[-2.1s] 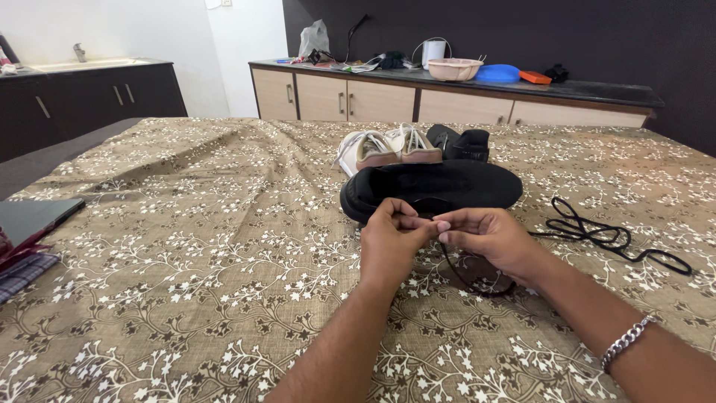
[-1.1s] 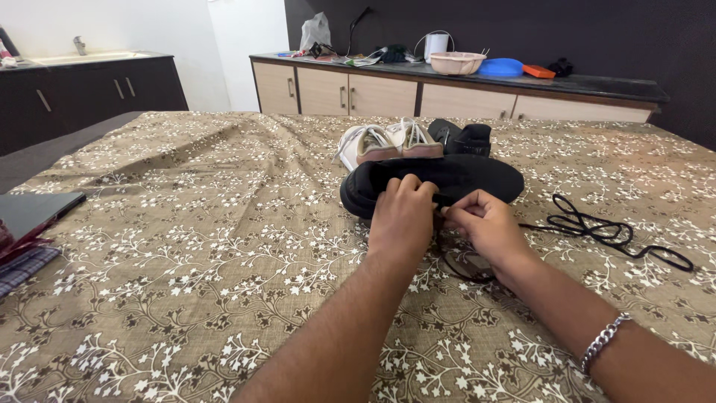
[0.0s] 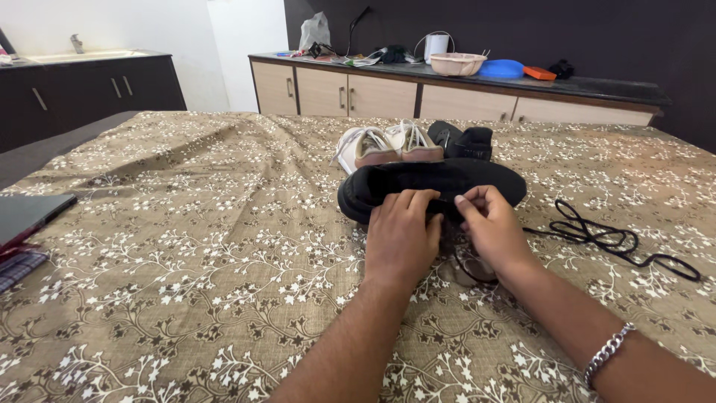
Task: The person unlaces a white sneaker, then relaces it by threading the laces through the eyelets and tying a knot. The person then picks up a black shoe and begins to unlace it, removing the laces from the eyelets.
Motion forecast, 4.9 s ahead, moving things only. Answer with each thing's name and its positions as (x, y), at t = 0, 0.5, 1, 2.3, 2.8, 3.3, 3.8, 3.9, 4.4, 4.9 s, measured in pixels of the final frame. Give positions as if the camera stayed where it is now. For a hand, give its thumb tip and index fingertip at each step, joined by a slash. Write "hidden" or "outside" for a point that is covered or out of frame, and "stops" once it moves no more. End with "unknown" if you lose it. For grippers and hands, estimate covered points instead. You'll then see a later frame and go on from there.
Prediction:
black shoelace: (580, 233) (575, 230) (573, 231) (581, 233) (575, 232) (576, 229) (581, 233) (585, 233) (532, 224) (541, 240)
right hand: (458, 198)/(461, 201) (456, 198)/(445, 195) (448, 204)/(446, 200) (476, 208)/(461, 193) (455, 219)/(446, 204) (451, 214)/(444, 200) (482, 180)/(490, 162) (494, 174)/(503, 158) (536, 158)/(543, 151) (572, 161)/(589, 159)

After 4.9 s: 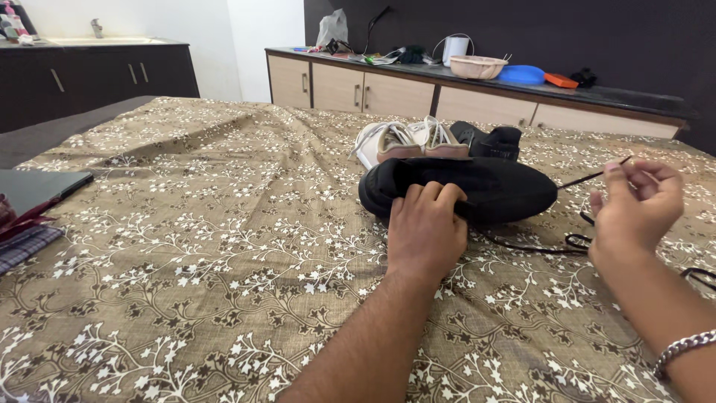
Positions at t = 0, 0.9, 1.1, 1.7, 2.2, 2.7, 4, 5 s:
black shoelace: (573, 249) (609, 247) (613, 247) (610, 248) (616, 249) (614, 249) (623, 248) (453, 144)
left hand: (457, 218)/(460, 199) (455, 219)/(456, 200) (455, 219)/(456, 201) (463, 221)/(465, 194) (461, 170)/(458, 158) (464, 160)/(449, 157) (477, 154)/(467, 147) (371, 65)/(375, 73)
right hand: (613, 167)/(633, 165) (522, 183)/(521, 172) (521, 183)/(522, 176) (505, 195)/(506, 188) (493, 182)/(493, 177) (475, 173)/(488, 171) (477, 161)/(489, 165) (447, 206)/(470, 153)

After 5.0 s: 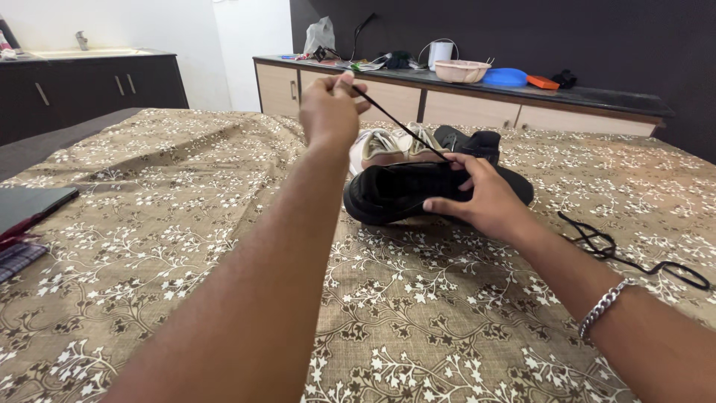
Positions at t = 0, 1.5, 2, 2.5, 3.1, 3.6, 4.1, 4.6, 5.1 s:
black shoelace: (431, 148) (485, 225) (488, 197) (343, 148) (377, 284) (404, 282) (417, 279) (432, 268) (420, 262)
left hand: (348, 74)/(353, 81) (447, 181)/(427, 205) (457, 221)/(454, 231) (201, 96)/(199, 106) (312, 195)/(303, 192) (440, 145)/(441, 124) (441, 159)/(441, 144) (435, 158)/(423, 135) (403, 134)/(396, 117)
right hand: (427, 209)/(449, 156) (489, 189)/(437, 182) (525, 178)/(486, 134) (532, 156)/(515, 172) (511, 175)/(518, 190) (497, 175)/(478, 205) (441, 217)/(460, 158) (434, 216)/(449, 161) (432, 210)/(450, 160)

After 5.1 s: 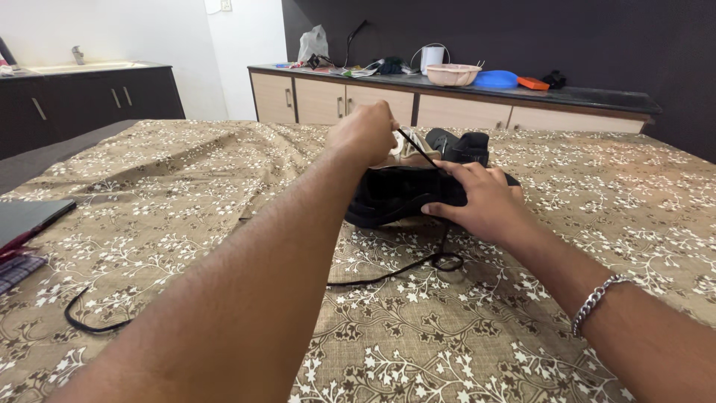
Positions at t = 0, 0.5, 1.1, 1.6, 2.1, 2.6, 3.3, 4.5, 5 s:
black shoelace: (414, 265) (375, 231) (291, 253) (290, 256) (316, 216) (352, 263) (372, 266) (335, 265) (319, 264)
left hand: (393, 139)/(387, 123) (363, 112)/(355, 111) (394, 254)/(383, 249) (368, 235)/(376, 226) (278, 188)/(297, 214) (359, 162)/(336, 148) (425, 160)/(418, 152) (350, 144)/(343, 145) (327, 182)/(324, 188)
right hand: (424, 214)/(441, 164) (427, 214)/(441, 166) (446, 223)/(469, 218) (438, 222)/(440, 223) (464, 198)/(463, 213) (457, 203)/(466, 199) (426, 214)/(442, 162) (426, 218)/(454, 168) (421, 222)/(451, 170)

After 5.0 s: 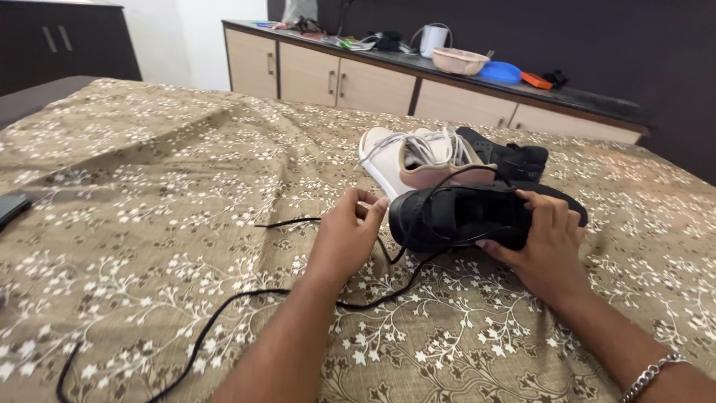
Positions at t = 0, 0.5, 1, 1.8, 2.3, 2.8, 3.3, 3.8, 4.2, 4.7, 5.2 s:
black shoe: (483, 216) (484, 216) (504, 216) (539, 223) (516, 225) stops
black shoelace: (375, 302) (381, 307) (399, 297) (420, 293) (430, 304) (417, 295) (422, 331) (410, 327) (385, 308) (383, 309) (404, 304)
left hand: (385, 203)/(373, 207) (382, 217)/(372, 211) (396, 206)/(379, 209) (462, 210)/(433, 202) (461, 203)/(441, 195) (455, 196)/(438, 187) (489, 242)/(458, 246) (244, 204)/(214, 194) (180, 242)/(184, 230) (242, 299)/(207, 289) (365, 221)/(327, 169)
right hand: (483, 249)/(523, 191) (486, 248)/(523, 193) (493, 251)/(535, 194) (506, 251)/(556, 211) (523, 234)/(542, 236) (503, 260)/(513, 253) (542, 230)/(523, 225) (512, 250)/(513, 252) (504, 256)/(507, 258) (495, 263)/(521, 250) (525, 235)/(520, 240)

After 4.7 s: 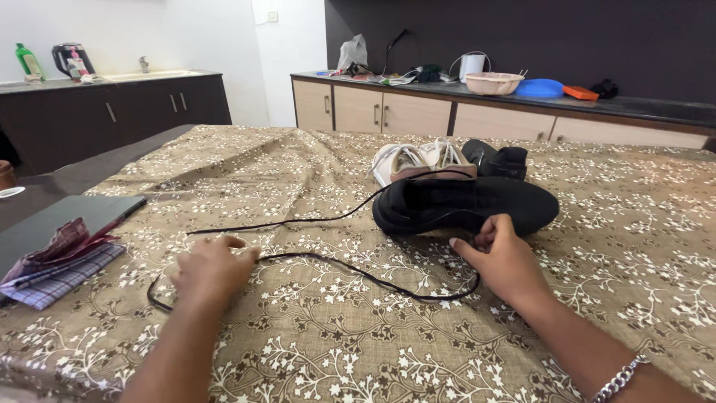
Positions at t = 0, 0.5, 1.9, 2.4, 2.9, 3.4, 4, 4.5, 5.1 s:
black shoe: (465, 206) (465, 206) (474, 206) (484, 212) stops
black shoelace: (364, 273) (377, 268) (407, 286) (412, 268) (421, 277) (425, 274) (384, 274) (517, 244) (498, 261)
left hand: (259, 252)/(239, 246) (343, 198)/(320, 162) (431, 168)/(417, 158) (411, 170)/(399, 165) (420, 177)/(399, 176) (427, 186)/(426, 172) (519, 284)/(505, 242) (385, 218)/(384, 225) (472, 209)/(469, 200)
right hand: (458, 242)/(486, 233) (477, 215)/(482, 223) (456, 230)/(479, 179) (488, 237)/(483, 236) (535, 204)/(521, 216) (479, 232)/(489, 251) (569, 189)/(545, 185) (573, 204)/(591, 214) (513, 208)/(492, 220)

